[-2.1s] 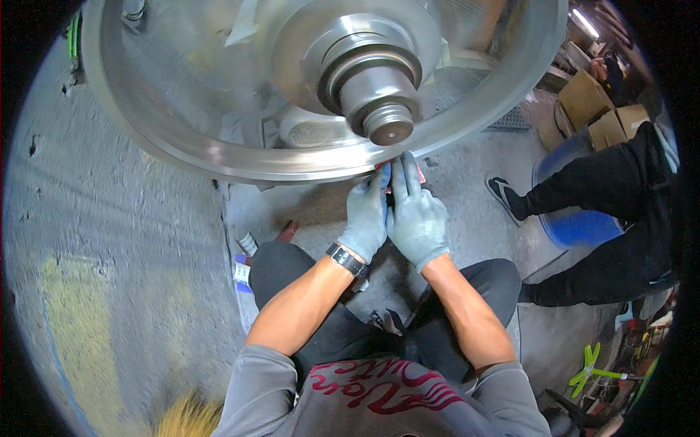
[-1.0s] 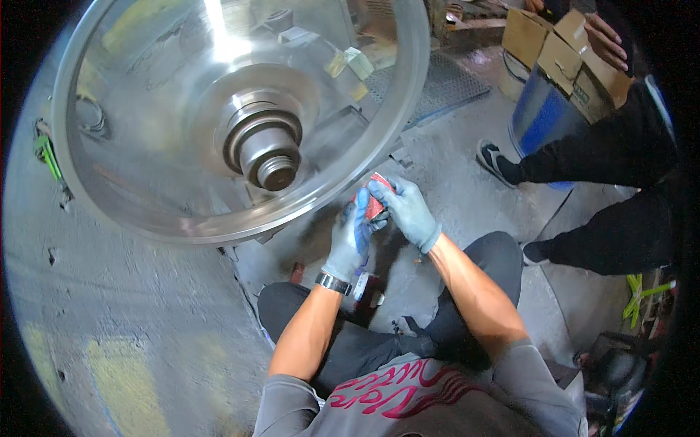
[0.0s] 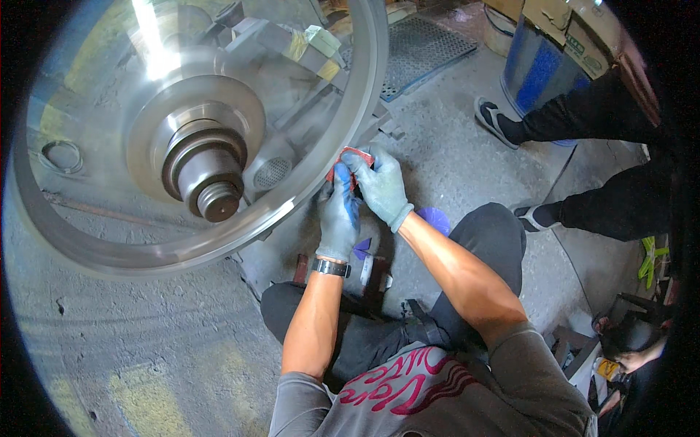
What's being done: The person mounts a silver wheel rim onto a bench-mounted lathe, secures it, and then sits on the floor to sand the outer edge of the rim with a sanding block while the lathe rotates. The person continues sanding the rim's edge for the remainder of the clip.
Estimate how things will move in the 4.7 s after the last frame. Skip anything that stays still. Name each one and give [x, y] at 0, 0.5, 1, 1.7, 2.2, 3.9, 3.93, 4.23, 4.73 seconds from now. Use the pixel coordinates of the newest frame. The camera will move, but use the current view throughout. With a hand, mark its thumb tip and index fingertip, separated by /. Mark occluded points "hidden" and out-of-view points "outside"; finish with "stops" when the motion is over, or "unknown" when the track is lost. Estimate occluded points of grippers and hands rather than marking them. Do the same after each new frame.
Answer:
left hand: [337, 168]/[350, 160] [338, 170]/[347, 160] [332, 171]/[344, 161] [330, 169]/[341, 159] [333, 171]/[343, 163] [342, 175]/[350, 170] stops

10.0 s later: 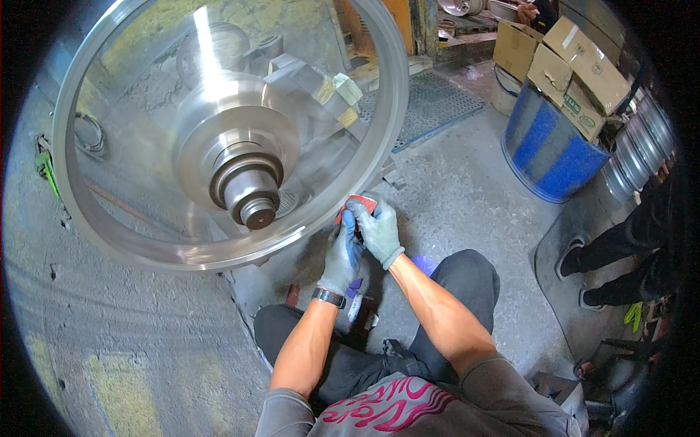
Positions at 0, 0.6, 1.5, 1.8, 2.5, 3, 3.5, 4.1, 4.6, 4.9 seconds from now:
left hand: [343, 214]/[360, 208] [342, 217]/[357, 213] [343, 209]/[361, 200] [351, 206]/[361, 193] [360, 213]/[360, 194] [350, 209]/[357, 192] [357, 214]/[353, 193] [350, 209]/[351, 192] [358, 218]/[349, 195] [352, 214]/[352, 196]
right hand: [350, 204]/[351, 201] [350, 208]/[348, 206] [352, 196]/[349, 198] [355, 190]/[353, 204] [356, 187]/[352, 206] [355, 188]/[355, 196] [356, 185]/[354, 196] [349, 187]/[347, 204] [351, 190]/[349, 204] [356, 192]/[348, 203]

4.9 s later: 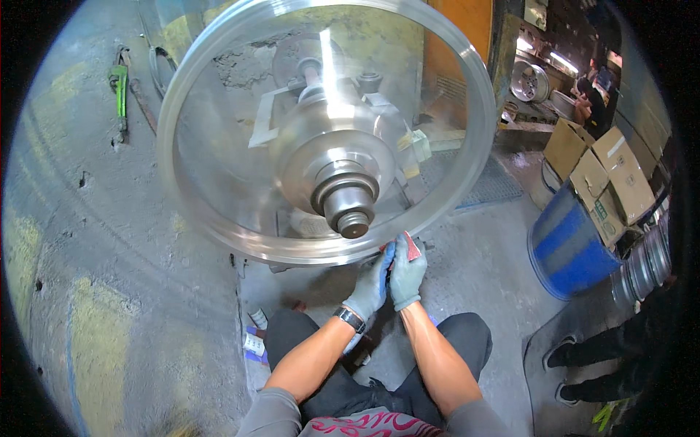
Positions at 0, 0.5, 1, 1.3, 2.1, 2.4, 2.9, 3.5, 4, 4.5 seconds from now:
red sanding block: [405, 248] [399, 250] [395, 250] [393, 250] [394, 248] [393, 248] [392, 250] [390, 249] stops
left hand: [391, 256]/[394, 240] [391, 250]/[399, 249] [388, 253]/[394, 254] [384, 253]/[391, 254] [385, 251]/[393, 252] [384, 251]/[392, 254] [383, 252]/[389, 255] [384, 253]/[389, 256] stops

